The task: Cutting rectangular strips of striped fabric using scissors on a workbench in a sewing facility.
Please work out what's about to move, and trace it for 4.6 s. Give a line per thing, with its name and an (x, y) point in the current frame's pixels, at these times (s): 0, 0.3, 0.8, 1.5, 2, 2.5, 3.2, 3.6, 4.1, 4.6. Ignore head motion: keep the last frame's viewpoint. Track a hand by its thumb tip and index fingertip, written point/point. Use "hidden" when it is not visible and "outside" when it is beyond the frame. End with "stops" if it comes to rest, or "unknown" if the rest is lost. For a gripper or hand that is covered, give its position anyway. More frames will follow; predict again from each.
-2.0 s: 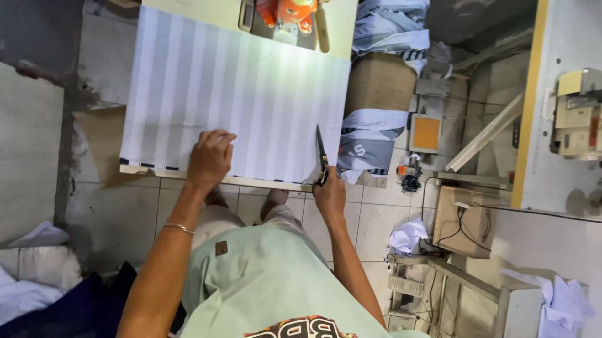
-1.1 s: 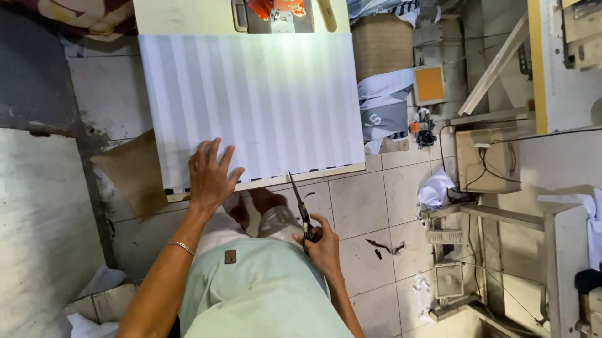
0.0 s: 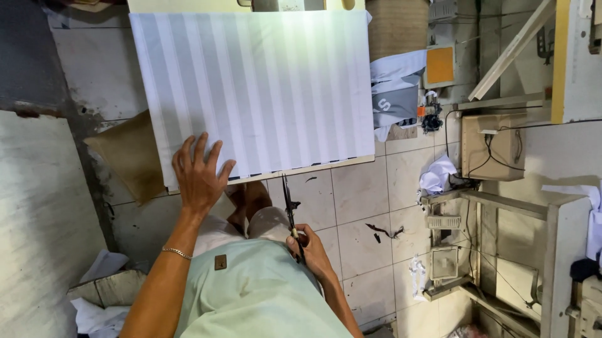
black tailor's scissors: (292, 221) (290, 222) (290, 222) (290, 222) (283, 218) (275, 202) (276, 209) (275, 201) stops
left hand: (232, 160)/(218, 144) (211, 141)/(195, 122) (237, 173)/(232, 172) (236, 163)/(234, 163) (239, 159)/(228, 131) stops
right hand: (288, 237)/(290, 233) (285, 235)/(287, 230) (285, 236)/(286, 230) (285, 236)/(287, 232) (282, 231)/(281, 229) (269, 218)/(276, 211) (271, 225)/(277, 223) (267, 218)/(274, 213) stops

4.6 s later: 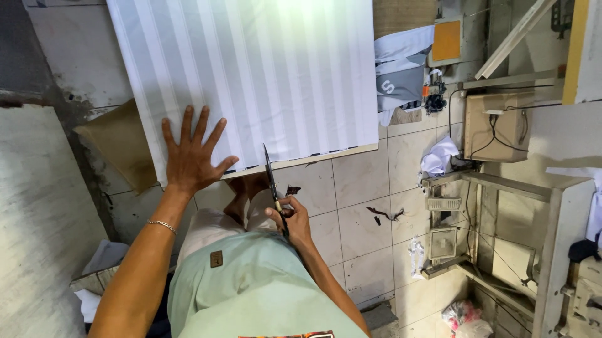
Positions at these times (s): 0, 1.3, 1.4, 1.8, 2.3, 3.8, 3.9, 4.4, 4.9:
black tailor's scissors: (275, 192) (271, 174) (270, 171) (267, 162) (266, 147) (257, 108) (257, 106) (255, 90) (253, 80)
left hand: (237, 157)/(226, 120) (238, 158)/(214, 115) stops
right hand: (265, 211)/(274, 205) (259, 196)/(271, 192) (259, 190)/(271, 188) (254, 181)/(266, 180) (253, 161)/(265, 164) (241, 126)/(258, 131) (241, 125)/(258, 131) (240, 102)/(256, 113) (238, 88)/(254, 102)

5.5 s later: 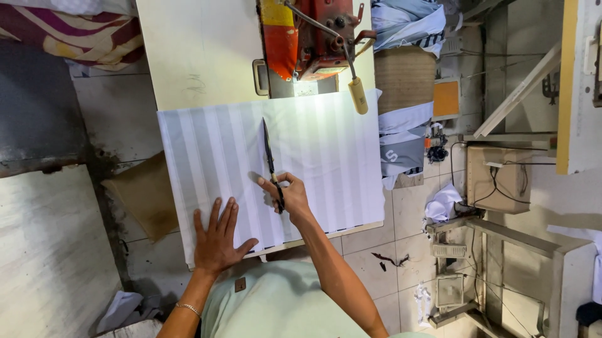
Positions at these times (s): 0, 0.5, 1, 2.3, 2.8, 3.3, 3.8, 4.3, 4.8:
black tailor's scissors: (271, 167) (270, 152) (270, 148) (346, 243) (346, 261) (467, 234) (488, 257) (486, 241) (474, 224)
white striped fabric piece: hidden hidden (218, 180) (318, 295) (343, 275) (373, 235) (401, 235) (386, 207) (244, 152)
left hand: (259, 239)/(238, 204) (258, 239)/(238, 205) (259, 239)/(239, 204) (290, 307)/(298, 298) (345, 264)/(337, 242) (371, 232)/(361, 224) (399, 226)/(390, 220) (380, 199)/(376, 197) (238, 160)/(231, 147)
right hand: (257, 179)/(271, 184) (254, 163)/(269, 170) (256, 158)/(271, 165) (313, 281)/(317, 266) (354, 278)/(349, 255) (433, 243)/(438, 218) (456, 260)/(460, 250) (455, 247)/(459, 236) (447, 232)/(451, 218)

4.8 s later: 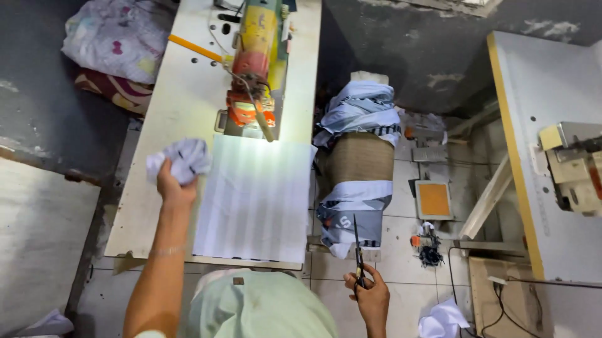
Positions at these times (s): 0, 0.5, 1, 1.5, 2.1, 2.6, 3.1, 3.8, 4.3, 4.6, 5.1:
black tailor's scissors: (359, 258) (305, 213) (292, 125) (286, 120) (296, 123) stops
white striped fabric sheet: (256, 199) (256, 199) (242, 196) (224, 196) (223, 185) (223, 188) (225, 192) stops
white striped fabric piece: (182, 161) (196, 77) stops
left hand: (169, 158)/(171, 151) (226, 155)/(205, 139) (235, 230)/(221, 204) (222, 239)/(210, 205) (187, 225)/(175, 204) (176, 245)/(174, 232) (158, 240)/(162, 231) (160, 242)/(160, 235) (157, 243)/(156, 235) (170, 220)/(168, 217) (199, 140)/(202, 130)
right hand: (346, 274)/(360, 266) (293, 232)/(308, 221) (289, 140)/(299, 128) (289, 134)/(287, 123) (263, 253)/(268, 241) (255, 259)/(259, 247) (258, 263)/(262, 252) (262, 260)/(263, 250) (263, 262)/(262, 254) (264, 247)/(264, 239) (289, 142)/(288, 136)

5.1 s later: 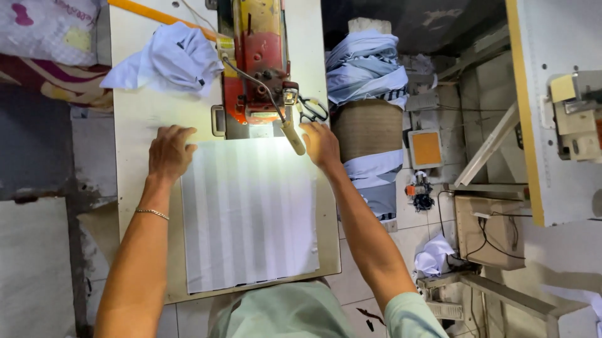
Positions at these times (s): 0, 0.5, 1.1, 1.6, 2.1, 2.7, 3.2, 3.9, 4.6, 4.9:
white striped fabric sheet: (249, 213) (250, 210) (253, 239) (251, 240) (252, 247) (252, 247) (250, 260) (253, 245) (253, 245) (251, 236)
left hand: (193, 147)/(193, 134) (188, 155)/(190, 142) (189, 236)/(190, 234) (192, 245)/(186, 240) (192, 281)/(176, 273) (193, 288)/(177, 278) (182, 263)/(164, 251) (186, 289)/(172, 278) (189, 291)/(173, 280) (190, 284)/(180, 275)
right hand: (303, 135)/(301, 127) (302, 141)/(302, 140) (313, 223)/(312, 219) (307, 226)/(312, 222) (310, 263)/(318, 256) (312, 268)/(319, 259) (320, 244)/(328, 235) (311, 264)/(319, 255) (311, 267)/(319, 257) (312, 265)/(324, 255)

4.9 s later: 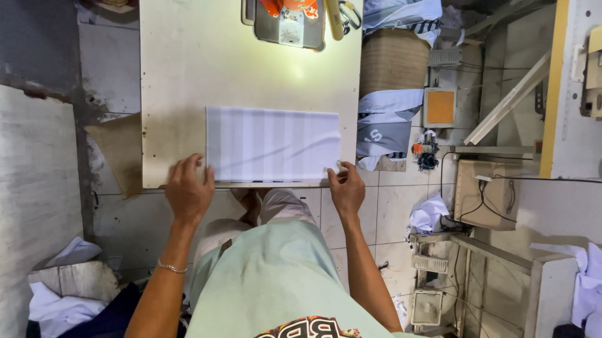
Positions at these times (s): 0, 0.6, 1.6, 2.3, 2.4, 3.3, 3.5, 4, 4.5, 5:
black tailor's scissors: (347, 12) (347, 12) (339, 10) (343, 59) (352, 89) (324, 212) (328, 189) (324, 187) (323, 186) (329, 171)
left hand: (210, 170)/(202, 158) (262, 150)/(259, 122) (291, 162)/(284, 131) (313, 149)/(311, 119) (313, 150)/(312, 118) (299, 158)/(301, 122) stops
right hand: (330, 171)/(342, 165) (305, 155)/(308, 141) (336, 36)/(335, 24) (339, 98)/(346, 74) (349, 122)/(356, 101) (309, 229)/(315, 225) (306, 213)/(324, 204) (303, 209)/(316, 204) (305, 208)/(315, 207) (305, 193)/(321, 194)

